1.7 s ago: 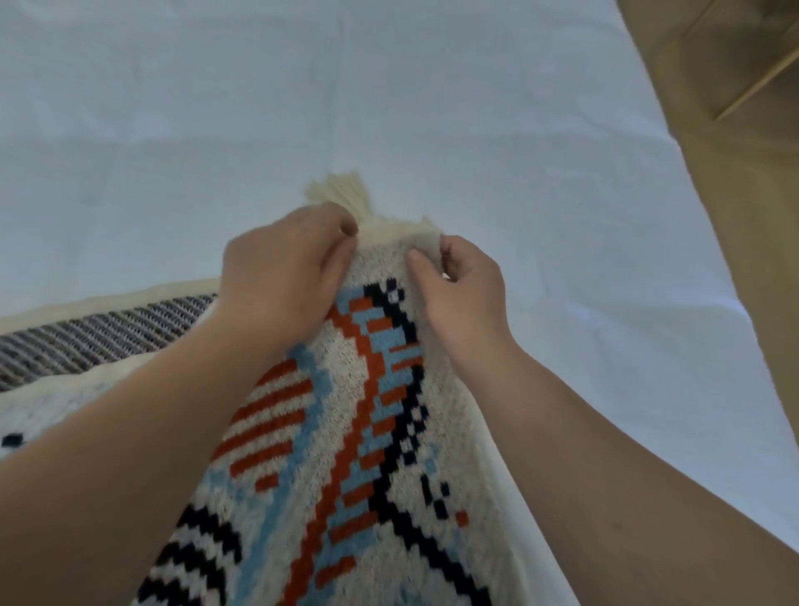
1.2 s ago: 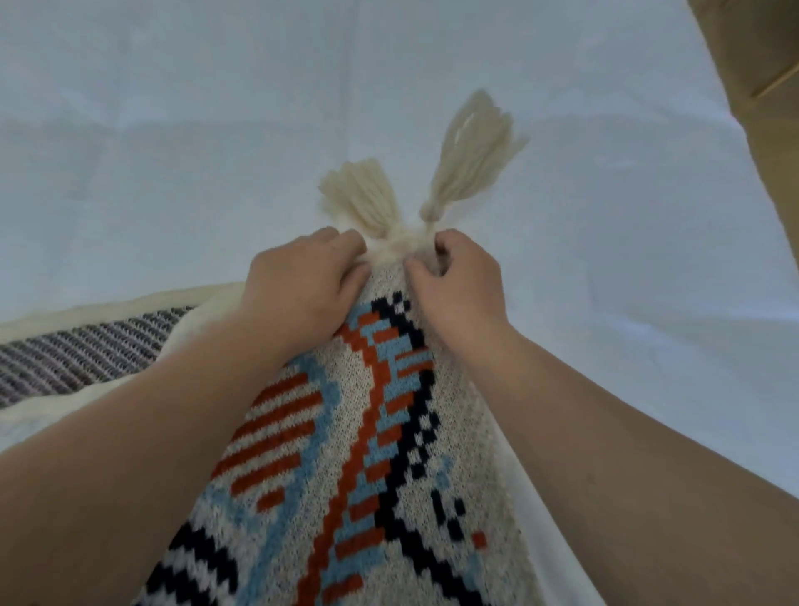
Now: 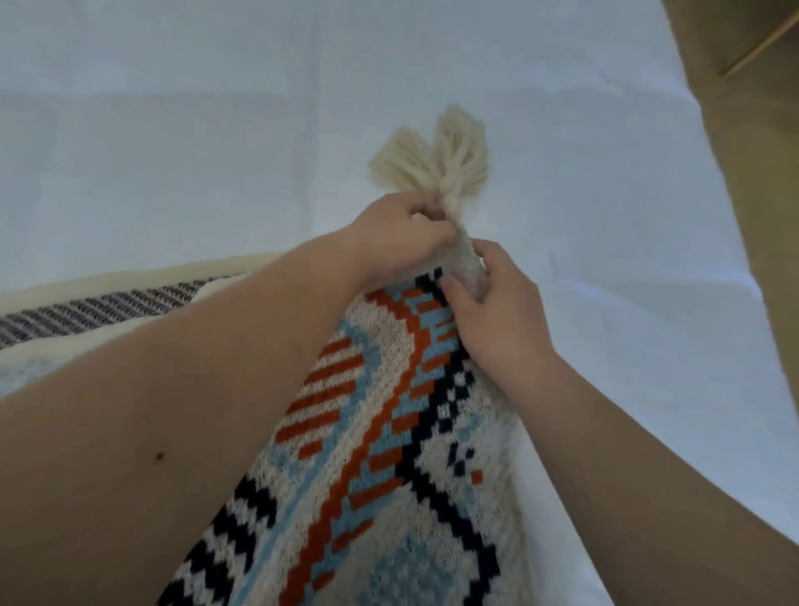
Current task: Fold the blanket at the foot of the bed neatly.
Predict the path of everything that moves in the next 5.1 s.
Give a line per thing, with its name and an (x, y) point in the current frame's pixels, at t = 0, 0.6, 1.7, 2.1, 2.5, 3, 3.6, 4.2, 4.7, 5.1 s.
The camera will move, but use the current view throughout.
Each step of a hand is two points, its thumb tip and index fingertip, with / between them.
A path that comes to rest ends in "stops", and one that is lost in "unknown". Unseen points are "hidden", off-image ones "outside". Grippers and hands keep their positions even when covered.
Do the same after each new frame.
patterned knit blanket with tassels: (325, 481) (337, 450) (262, 573) outside outside outside outside outside outside outside
left hand: (455, 225)/(451, 225) (473, 205)/(457, 194) outside/(458, 559) outside outside outside outside outside outside outside
right hand: (445, 269)/(453, 244) (468, 224)/(476, 215) outside outside outside outside outside outside outside outside

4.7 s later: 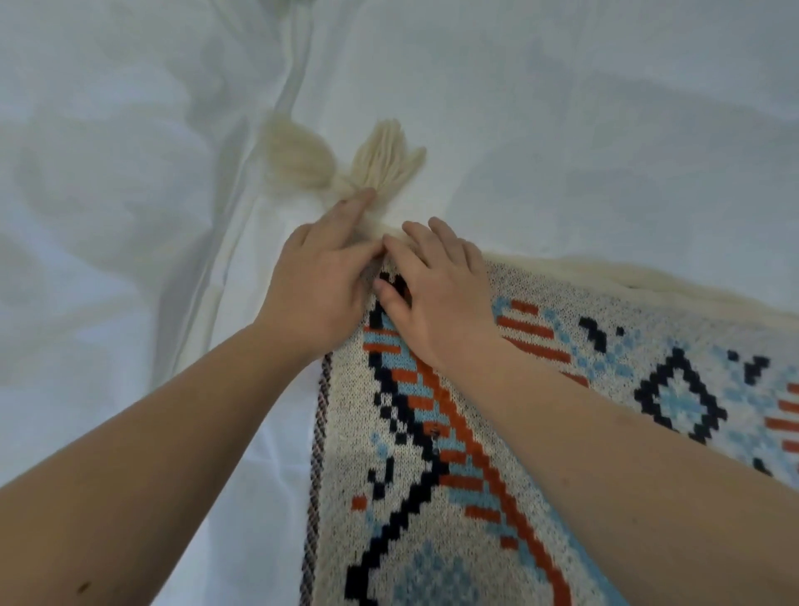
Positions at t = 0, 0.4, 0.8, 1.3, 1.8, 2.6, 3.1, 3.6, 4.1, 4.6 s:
patterned knit blanket with tassels: (524, 487) (581, 491) (654, 499) (673, 494) (695, 503) (681, 521) (644, 500) (556, 536) (528, 556) (511, 585)
left hand: (366, 269)/(381, 249) (446, 295)/(434, 256) (621, 295)/(610, 264) (663, 267)/(653, 250) (752, 390)/(743, 325) (760, 412)/(746, 345) (492, 506)/(470, 433) outside/(329, 549) outside outside
right hand: (378, 278)/(390, 235) (448, 292)/(466, 240) (677, 308)/(673, 293) (786, 272)/(774, 279) (753, 359)/(783, 311) outside (492, 507)/(484, 439) outside/(336, 518) outside/(320, 566) outside/(307, 600)

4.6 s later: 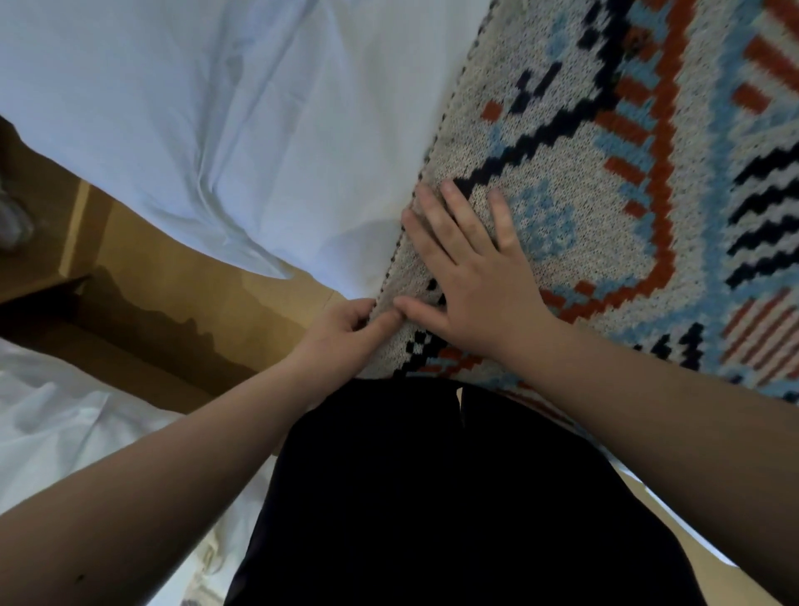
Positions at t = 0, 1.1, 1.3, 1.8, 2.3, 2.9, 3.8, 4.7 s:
patterned knit blanket with tassels: (649, 237) (760, 174) (796, 93) (760, 68) (714, 47) outside (730, 252) (699, 324)
left hand: (414, 304)/(397, 331) outside outside outside outside outside (476, 95)/(446, 104) (394, 336)/(389, 333)
right hand: (400, 288)/(416, 200) (557, 15)/outside outside outside outside (580, 64)/outside (426, 262)/(486, 202) (323, 427)/(401, 326)

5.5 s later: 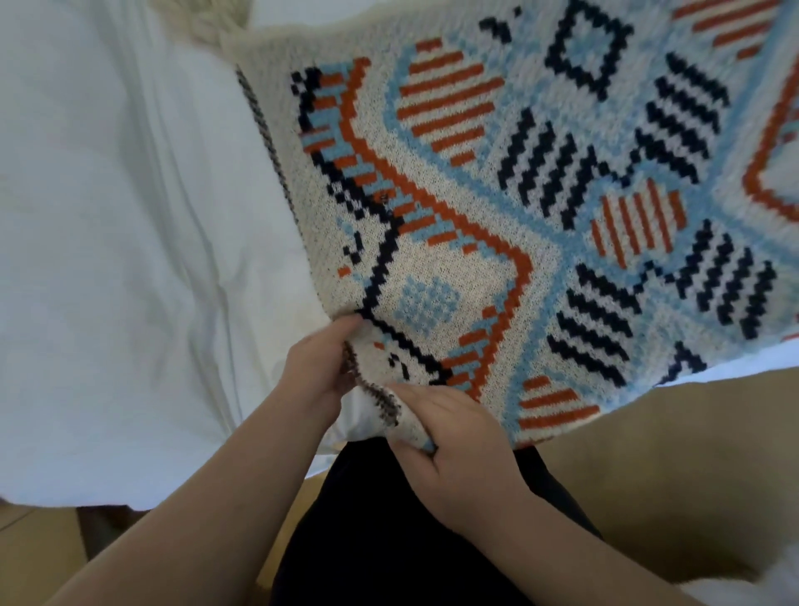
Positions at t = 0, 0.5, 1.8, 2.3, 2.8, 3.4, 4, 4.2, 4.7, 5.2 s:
patterned knit blanket with tassels: (549, 212) (575, 193) outside outside outside outside outside outside (790, 101) outside
left hand: (366, 317)/(364, 327) (355, 230)/(348, 246) outside outside outside outside outside outside outside outside
right hand: (390, 431)/(382, 384) (437, 317)/(461, 350) outside outside outside outside outside outside outside outside

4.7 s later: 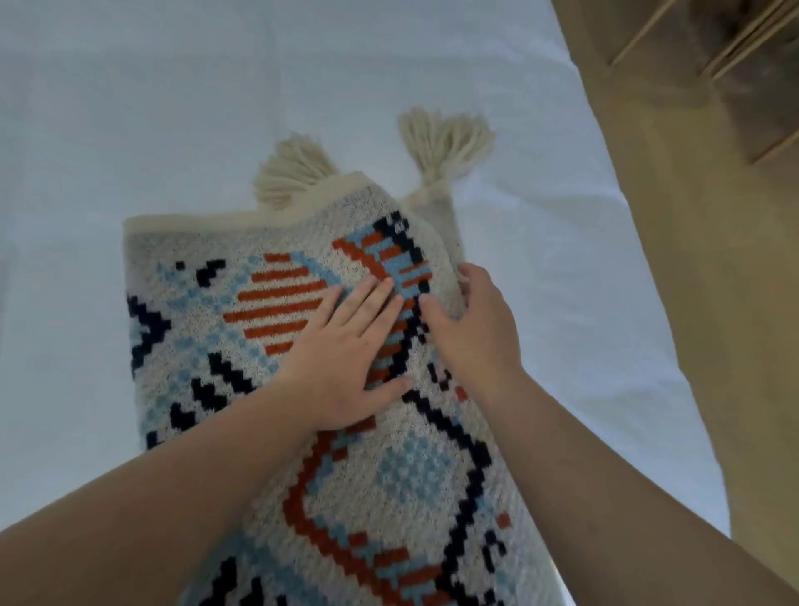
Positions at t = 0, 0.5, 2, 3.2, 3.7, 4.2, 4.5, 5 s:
patterned knit blanket with tassels: (331, 425) (351, 368) (367, 474) (349, 449) (346, 351) (350, 351) (352, 328) (340, 325)
left hand: (418, 371)/(399, 282) (452, 316)/(425, 228) outside outside (164, 244)/(157, 231) (322, 338)/(286, 273) (306, 295)/(265, 237) (243, 221)/(207, 205)
right hand: (420, 292)/(448, 266) (433, 192)/(445, 178) outside/(435, 604) outside (459, 234)/(464, 228) (391, 266)/(420, 234) (389, 199)/(409, 204) (377, 184)/(383, 177)

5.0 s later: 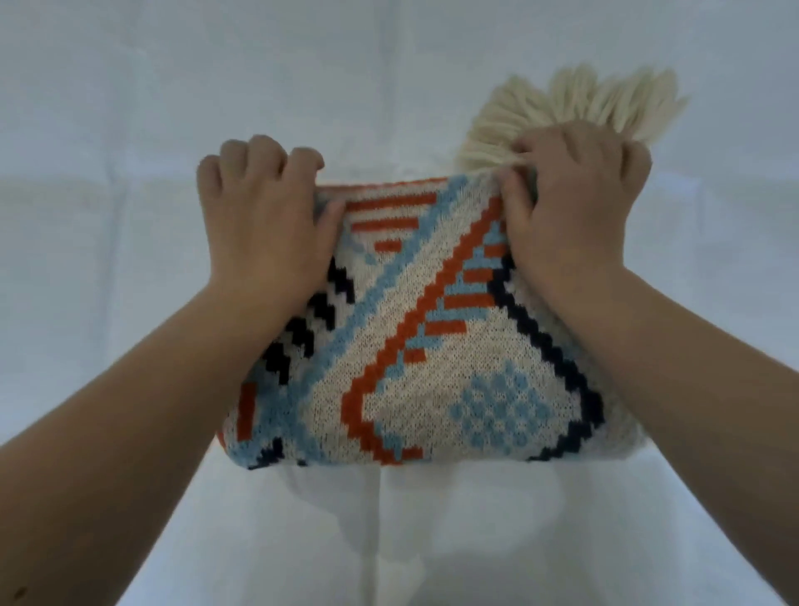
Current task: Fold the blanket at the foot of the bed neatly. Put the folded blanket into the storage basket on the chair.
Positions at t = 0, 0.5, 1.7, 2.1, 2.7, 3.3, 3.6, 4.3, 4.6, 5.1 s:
patterned knit blanket with tassels: (431, 325) (428, 324) (428, 331) (403, 360) outside hidden hidden hidden hidden hidden
left hand: (340, 190)/(302, 165) (395, 317)/(377, 244) (290, 305)/(242, 310) (273, 358)/(296, 361) unknown
right hand: (509, 155)/(518, 142) (449, 300)/(487, 224) (535, 297)/(588, 286) (524, 374)/(526, 352) unknown

